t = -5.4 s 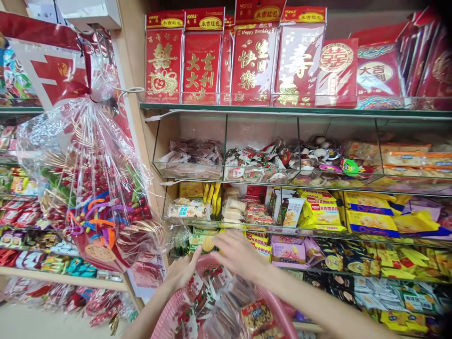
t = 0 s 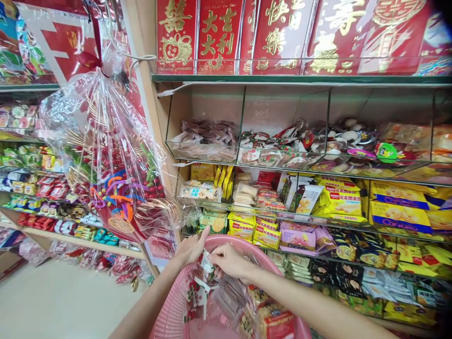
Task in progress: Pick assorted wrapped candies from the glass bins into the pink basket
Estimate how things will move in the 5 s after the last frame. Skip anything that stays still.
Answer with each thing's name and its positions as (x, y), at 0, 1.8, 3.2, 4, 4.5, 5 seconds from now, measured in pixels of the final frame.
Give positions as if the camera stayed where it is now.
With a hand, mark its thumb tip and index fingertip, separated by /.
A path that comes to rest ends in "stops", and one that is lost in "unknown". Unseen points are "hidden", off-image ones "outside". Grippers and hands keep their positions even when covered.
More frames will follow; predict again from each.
pink plastic basket: (227, 303) hidden (231, 293) hidden hidden (231, 278)
white, red and green candy packet: hidden (262, 134) (228, 224) (219, 245) hidden hidden
right hand: (210, 257)/(215, 267) (261, 139)/(261, 134) (239, 218)/(240, 221) (220, 234)/(221, 241) (223, 239)/(225, 241) (284, 128)/(279, 127)

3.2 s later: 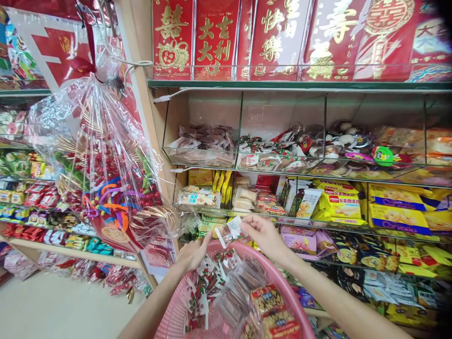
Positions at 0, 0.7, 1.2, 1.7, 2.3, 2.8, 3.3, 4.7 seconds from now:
pink plastic basket: (233, 305) hidden hidden (233, 289) (234, 289) (234, 302) (231, 319) (229, 316)
white, red and green candy packet: (229, 232) (219, 253) hidden hidden hidden hidden hidden hidden
white, red and green candy packet: hidden hidden hidden (278, 137) (285, 130) (257, 171) (224, 280) hidden
right hand: (240, 225)/(241, 228) (220, 242)/(221, 249) (223, 247)/(226, 248) (283, 132)/(278, 132) (293, 126)/(290, 125) (273, 174)/(275, 175) (232, 289)/(231, 290) (225, 309)/(217, 300)

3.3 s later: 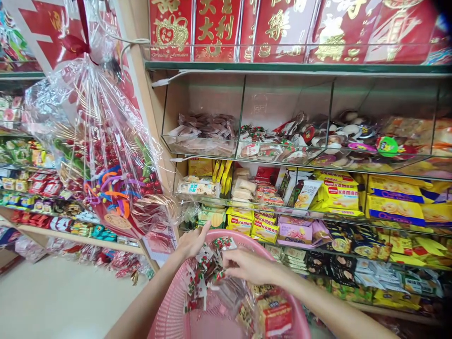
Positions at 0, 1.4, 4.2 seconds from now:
pink plastic basket: (227, 298) (226, 295) (236, 269)
left hand: (208, 225)/(203, 239) (207, 225)/(204, 237) (214, 225)/(212, 232)
right hand: (229, 271)/(228, 273) (222, 290)/(215, 282) (297, 134)/(300, 129)

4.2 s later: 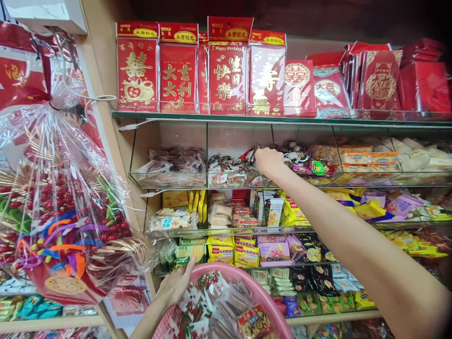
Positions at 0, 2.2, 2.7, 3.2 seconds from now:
pink plastic basket: (222, 315) outside outside outside
white, red and green candy packet: (253, 157) (215, 285) hidden hidden
left hand: (194, 263)/(193, 272) (200, 261)/(198, 279) (206, 260)/(205, 279) (234, 273)/(235, 284)
right hand: (256, 164)/(259, 159) (215, 299)/(214, 303) (263, 274)/(266, 267) outside/(271, 335)

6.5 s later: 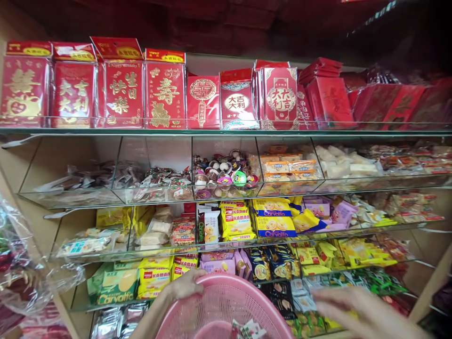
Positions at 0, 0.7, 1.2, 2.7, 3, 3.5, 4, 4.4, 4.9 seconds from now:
pink plastic basket: (225, 322) (225, 330) (226, 334) outside outside outside outside outside outside
gold-lidded candy cup: hidden (248, 172) (250, 175) (226, 327) (225, 330) stops
green-lidded candy cup: (239, 178) (239, 178) (239, 178) (239, 178) (239, 178) (238, 174) (227, 248) outside outside
left hand: (203, 295)/(210, 289) (199, 296)/(205, 293) (202, 293)/(207, 289) (202, 297)/(207, 293) (202, 298)/(207, 294) (197, 301)/(204, 296) stops

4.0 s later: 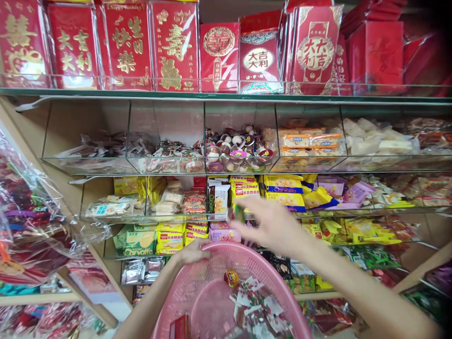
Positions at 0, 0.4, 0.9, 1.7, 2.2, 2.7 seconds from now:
pink plastic basket: (230, 303) (227, 302) (230, 289) (229, 285) (227, 288) (228, 302)
green-lidded candy cup: (239, 214) (225, 302) (227, 304) (231, 307) stops
pink-lidded candy cup: (239, 154) (239, 154) (239, 154) (232, 153) (233, 152) (248, 174)
right hand: (236, 220)/(234, 204) (230, 315)/(220, 297) (227, 313)/(226, 311) (226, 152)/(238, 142) (228, 153)/(239, 141) (246, 179)/(255, 177)

